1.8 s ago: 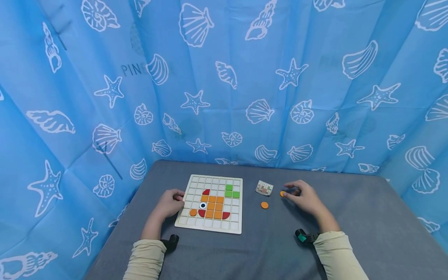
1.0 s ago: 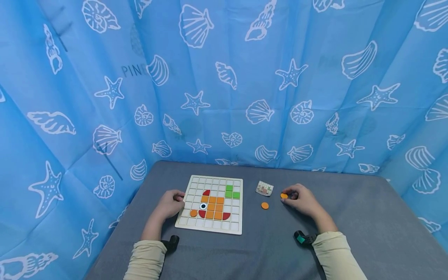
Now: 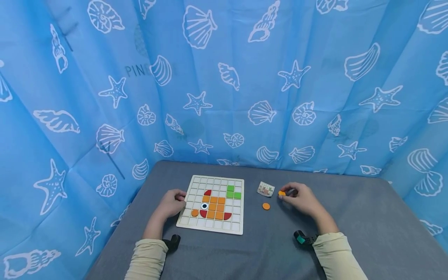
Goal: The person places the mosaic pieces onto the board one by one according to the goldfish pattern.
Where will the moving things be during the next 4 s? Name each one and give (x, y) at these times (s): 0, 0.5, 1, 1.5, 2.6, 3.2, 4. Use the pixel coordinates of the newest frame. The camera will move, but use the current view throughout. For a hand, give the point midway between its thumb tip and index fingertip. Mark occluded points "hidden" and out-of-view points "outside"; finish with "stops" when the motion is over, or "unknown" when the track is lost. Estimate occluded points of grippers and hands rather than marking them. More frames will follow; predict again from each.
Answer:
orange round mosaic piece: (282, 194) (267, 184) (238, 182) (209, 186) (193, 196) stops
right hand: (285, 194) (269, 186) (239, 184) (211, 188) (195, 197) stops

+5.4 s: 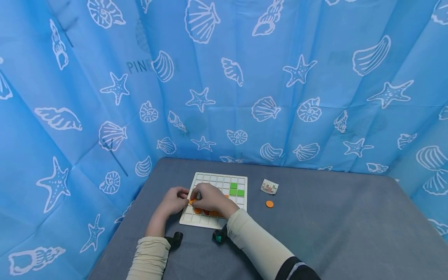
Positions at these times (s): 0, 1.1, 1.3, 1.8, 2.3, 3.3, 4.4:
orange round mosaic piece: (270, 204) (270, 204) (270, 204) (269, 204) (269, 205) (264, 201) (206, 186)
right hand: (196, 202) (243, 187) (261, 193) (273, 205) (273, 207) (267, 203) (208, 188)

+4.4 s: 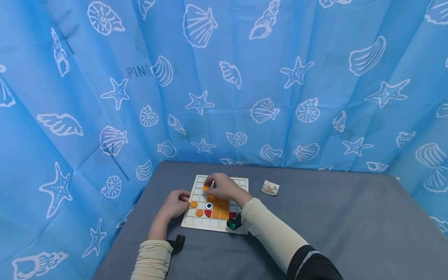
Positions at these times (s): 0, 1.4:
orange round mosaic piece: (206, 188) (197, 191)

